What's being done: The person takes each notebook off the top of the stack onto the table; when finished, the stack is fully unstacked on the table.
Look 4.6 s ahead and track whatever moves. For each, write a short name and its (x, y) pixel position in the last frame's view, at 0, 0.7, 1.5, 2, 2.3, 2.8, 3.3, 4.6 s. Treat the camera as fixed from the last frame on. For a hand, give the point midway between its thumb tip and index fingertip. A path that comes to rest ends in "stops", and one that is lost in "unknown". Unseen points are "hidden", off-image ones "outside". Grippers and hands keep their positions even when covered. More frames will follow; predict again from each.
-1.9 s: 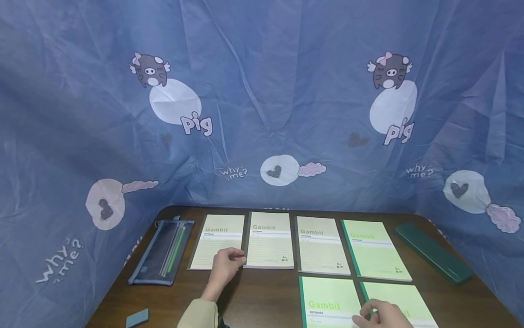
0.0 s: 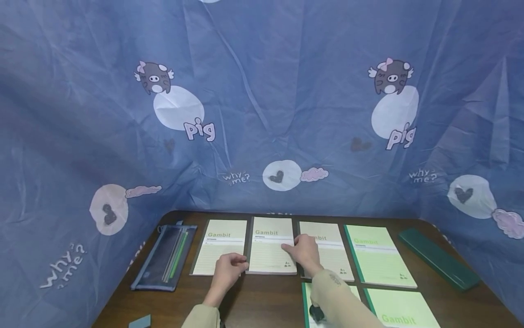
cream Gambit notebook with gray spine: (272, 245) (272, 245) (279, 248) (284, 270) (282, 288) (278, 311) (272, 321) (272, 320)
right hand: (283, 243) (284, 242) (292, 244) (296, 264) (295, 280) (291, 304) (286, 316) (294, 318)

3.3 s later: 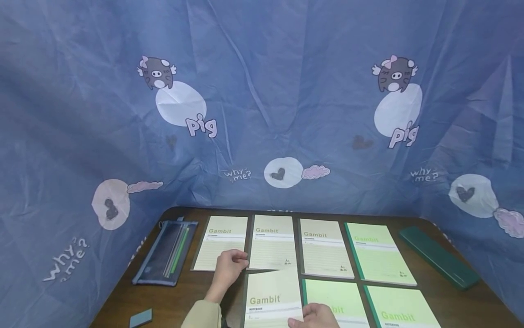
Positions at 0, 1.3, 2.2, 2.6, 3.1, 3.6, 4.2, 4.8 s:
cream Gambit notebook with gray spine: (273, 241) (273, 241) (273, 241) (273, 241) (273, 241) (273, 241) (273, 241) (288, 239)
left hand: (246, 255) (246, 254) (247, 256) (247, 255) (247, 255) (248, 252) (251, 238) (256, 242)
right hand: (287, 312) (294, 314) (297, 289) (291, 267) (288, 255) stops

